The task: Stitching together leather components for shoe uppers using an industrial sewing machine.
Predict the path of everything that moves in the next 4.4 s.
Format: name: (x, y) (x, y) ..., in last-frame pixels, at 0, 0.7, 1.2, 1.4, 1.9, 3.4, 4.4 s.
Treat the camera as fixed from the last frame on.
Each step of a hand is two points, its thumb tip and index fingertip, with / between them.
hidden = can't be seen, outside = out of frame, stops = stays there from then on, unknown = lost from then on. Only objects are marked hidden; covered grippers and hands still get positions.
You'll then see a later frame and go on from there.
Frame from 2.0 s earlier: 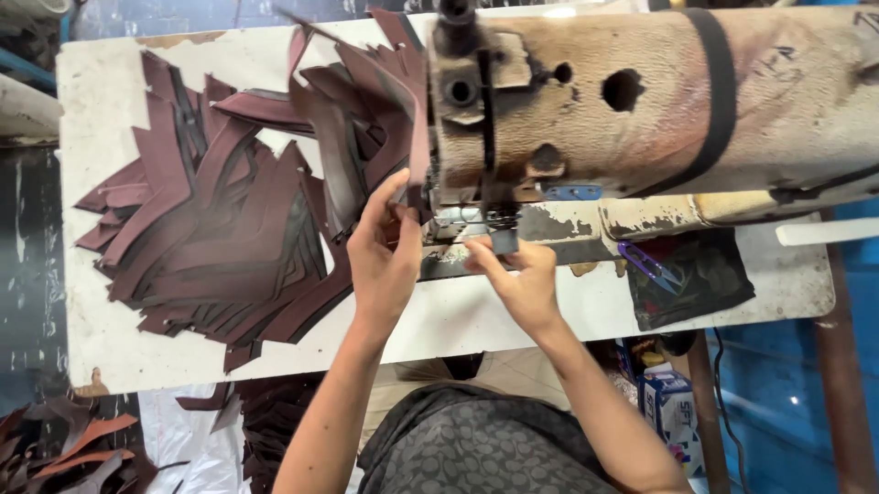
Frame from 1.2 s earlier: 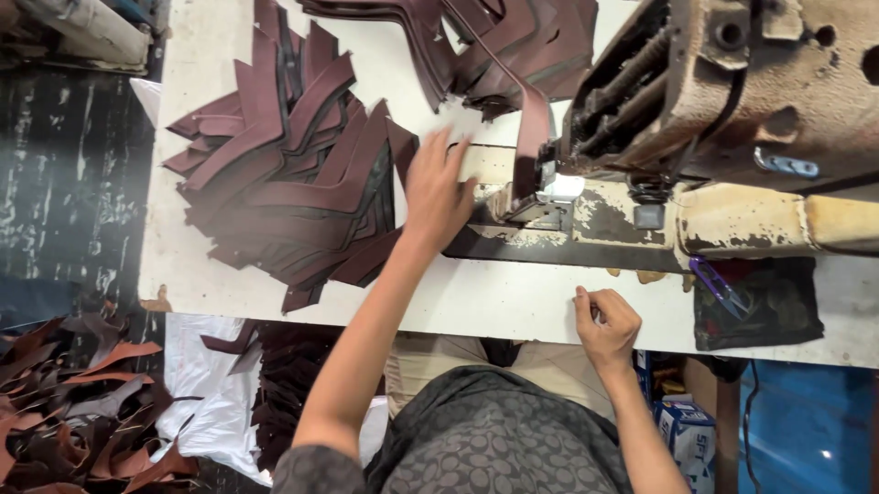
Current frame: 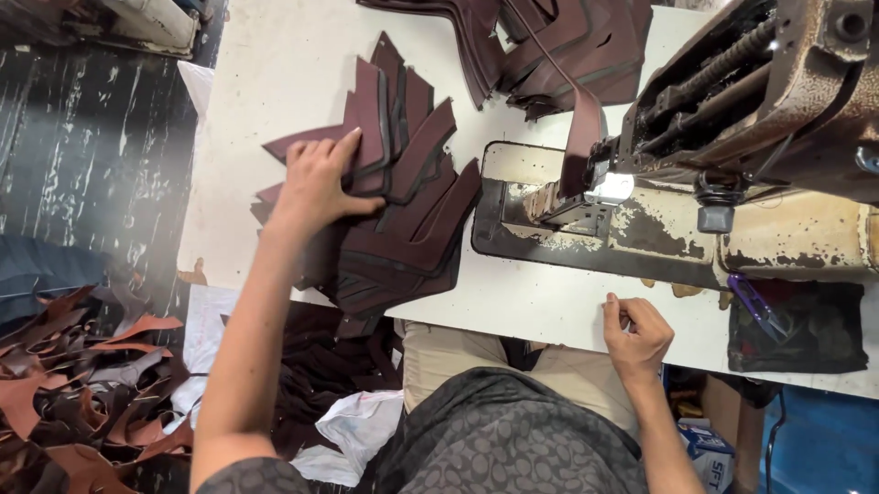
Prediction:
stack of maroon leather pieces: (378, 199) (380, 197) (385, 196) (387, 200) (383, 193) (392, 216) (382, 265)
left hand: (379, 209)/(349, 124) (383, 175)/(371, 122) (357, 166)/(342, 135) (383, 179)/(378, 140) (340, 152)/(332, 110) (351, 242)/(360, 167) (435, 353)/(359, 286)
right hand: (609, 296)/(614, 311) (611, 293)/(617, 309) (612, 293)/(617, 307) (613, 294)/(616, 304) (613, 293)/(615, 306) (612, 291)/(618, 305) (445, 298)/(444, 237)

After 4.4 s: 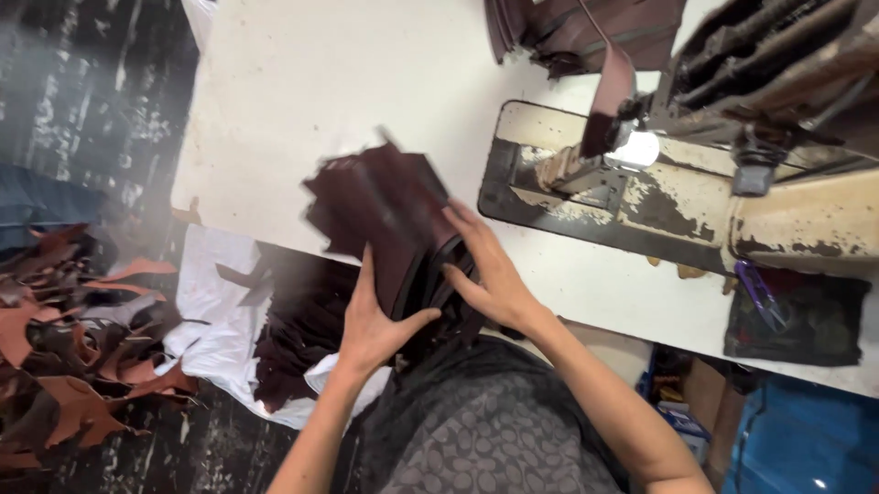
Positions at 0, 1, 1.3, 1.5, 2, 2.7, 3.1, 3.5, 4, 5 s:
stack of maroon leather pieces: (391, 226) (663, 346) (742, 269) (746, 241) (730, 251) stops
V-shaped maroon leather piece: hidden hidden hidden hidden (707, 276) (698, 250) (608, 242) (617, 237) (613, 216) (623, 106)
left hand: (435, 323)/(365, 246) (603, 409)/(638, 369) (709, 350)/(721, 268) (699, 296)/(661, 230) (657, 313)/(643, 263) (617, 301)/(623, 267) (599, 232)/(583, 171) (602, 199)/(609, 150) (594, 236)/(602, 187) (602, 148)/(610, 142)
right hand: (454, 267)/(461, 203) (685, 361)/(658, 326) (719, 310)/(723, 293) (798, 261)/(840, 236) (731, 235)/(742, 228) (674, 273)/(719, 249) (632, 247)/(643, 205) (626, 195)/(627, 179) (628, 191)/(627, 176) (639, 189)/(632, 183)

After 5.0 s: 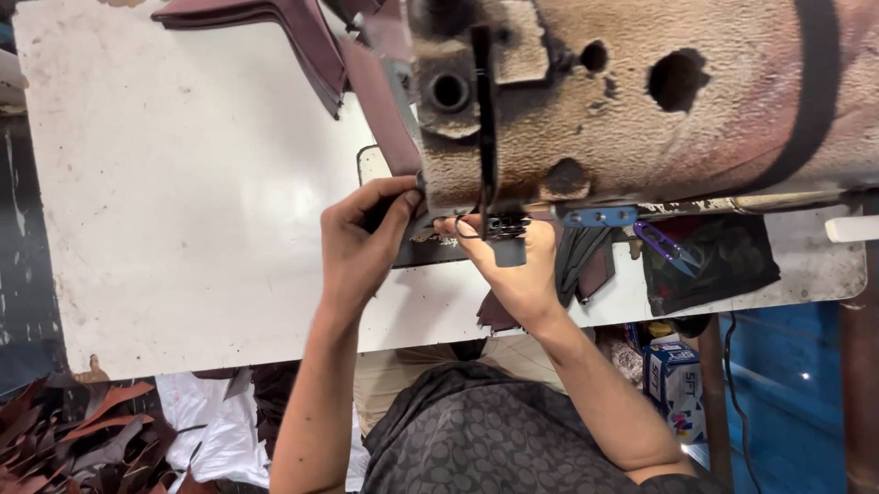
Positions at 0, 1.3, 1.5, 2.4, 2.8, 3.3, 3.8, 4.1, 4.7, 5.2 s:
V-shaped maroon leather piece: (401, 154) (418, 172) (412, 158) (409, 140) (409, 140) (409, 140) (409, 140) (409, 140) (409, 140) hidden
V-shaped maroon leather piece: hidden hidden (544, 224) (444, 304) (439, 277) (413, 198) (395, 190) (402, 191) (403, 137) (402, 76)
left hand: (410, 195)/(417, 184) (421, 245)/(399, 193) (417, 216)/(400, 162) (419, 240)/(413, 193) (428, 267)/(414, 217) (411, 216)/(414, 189) (417, 218)/(418, 196) (422, 220)/(419, 192) (426, 282)/(405, 237) (411, 214)/(399, 162)
right hand: (457, 227)/(452, 220) (529, 219)/(529, 213) (531, 216)/(547, 197) (450, 234)/(448, 217) (448, 235)/(448, 219) (450, 233)/(457, 223) (453, 229)/(453, 221) (450, 233)/(446, 212) (476, 226)/(470, 217) (527, 224)/(548, 216)

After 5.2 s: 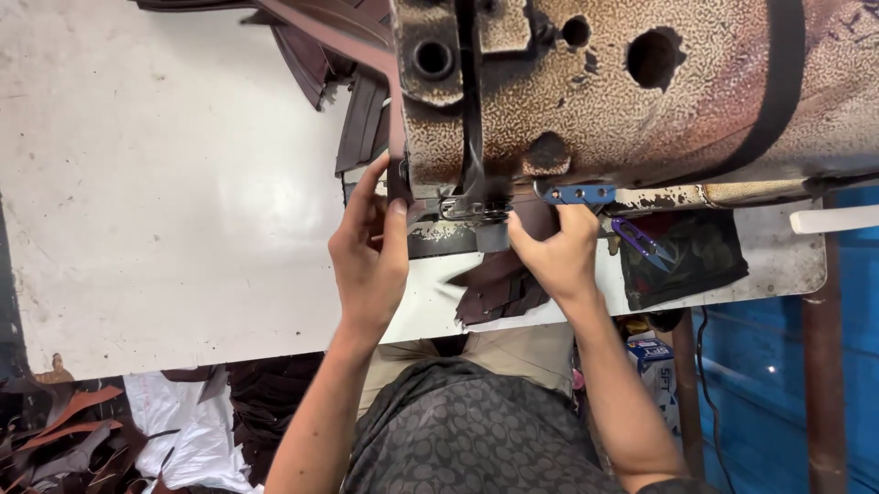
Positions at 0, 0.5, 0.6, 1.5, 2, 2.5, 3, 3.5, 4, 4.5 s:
V-shaped maroon leather piece: (533, 220) (441, 293) (443, 292) (406, 228) (404, 212) (364, 193) (368, 263) stops
purple thread snips: (641, 243) (641, 243) (641, 243) (641, 243) (641, 243) (641, 243) (632, 255) (404, 321) (481, 255) (442, 265)
left hand: (398, 205)/(385, 152) (415, 257)/(402, 211) (414, 248)/(399, 200) (392, 227)/(390, 190) (400, 200)/(402, 171) (346, 212)/(358, 182) (428, 333)/(436, 312) (447, 313)/(440, 284) (484, 250)/(481, 236) (472, 248)/(459, 223)
right hand: (512, 216)/(533, 208) (451, 248)/(453, 210) (447, 238)/(445, 211) (432, 223)/(430, 207) (607, 235)/(610, 219) (824, 225)/(836, 216) (642, 258)/(655, 247) (490, 205)/(500, 204) (601, 136)/(594, 182) (464, 213)/(466, 185)

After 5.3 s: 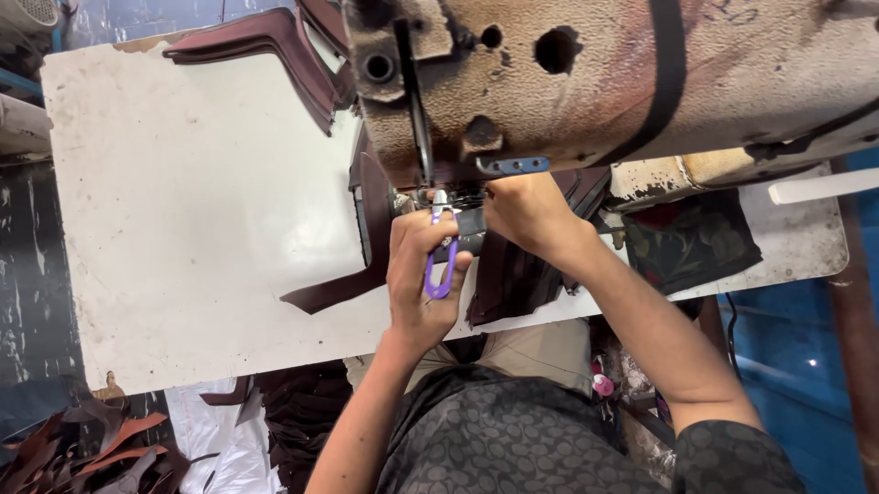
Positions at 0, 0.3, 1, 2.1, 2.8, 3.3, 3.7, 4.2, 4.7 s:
purple thread snips: (441, 250) (488, 309) (547, 333) (559, 334) (553, 336) (556, 344) (571, 337) (558, 336) (570, 339)
left hand: (475, 252)/(459, 228) (497, 316)/(492, 284) (541, 337)/(539, 324) (547, 338)/(551, 321) (541, 338)/(546, 324) (545, 343)/(549, 328) (559, 339)/(563, 322) (546, 337)/(551, 322) (559, 340)/(564, 325)
right hand: (488, 193)/(475, 181) (623, 231)/(638, 221) (823, 151)/(822, 156) (759, 149)/(773, 122) outside (825, 135)/(834, 128) (847, 142)/(872, 134) outside (803, 149)/(799, 137)

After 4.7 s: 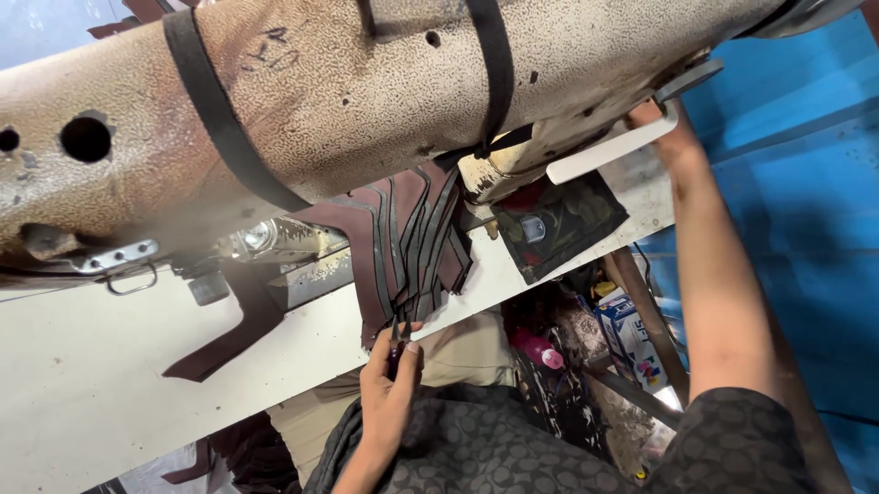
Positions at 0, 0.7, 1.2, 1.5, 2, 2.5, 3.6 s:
purple thread snips: (397, 350) (415, 366) (257, 369) (251, 355) (235, 321) (279, 353) (334, 328)
small metal bobbin: hidden hidden (299, 337) (285, 321) hidden hidden hidden
left hand: (416, 346)/(421, 329) (444, 346)/(439, 316) (296, 346)/(275, 342) (286, 335)/(271, 325) (247, 292)/(238, 277) (275, 336)/(281, 321) (342, 323)/(342, 304)
right hand: (625, 97)/(622, 86) (510, 302)/(443, 280) (324, 313)/(320, 305) (295, 323)/(282, 291) (294, 254)/(287, 249) (292, 293)/(278, 308) (662, 110)/(653, 95)

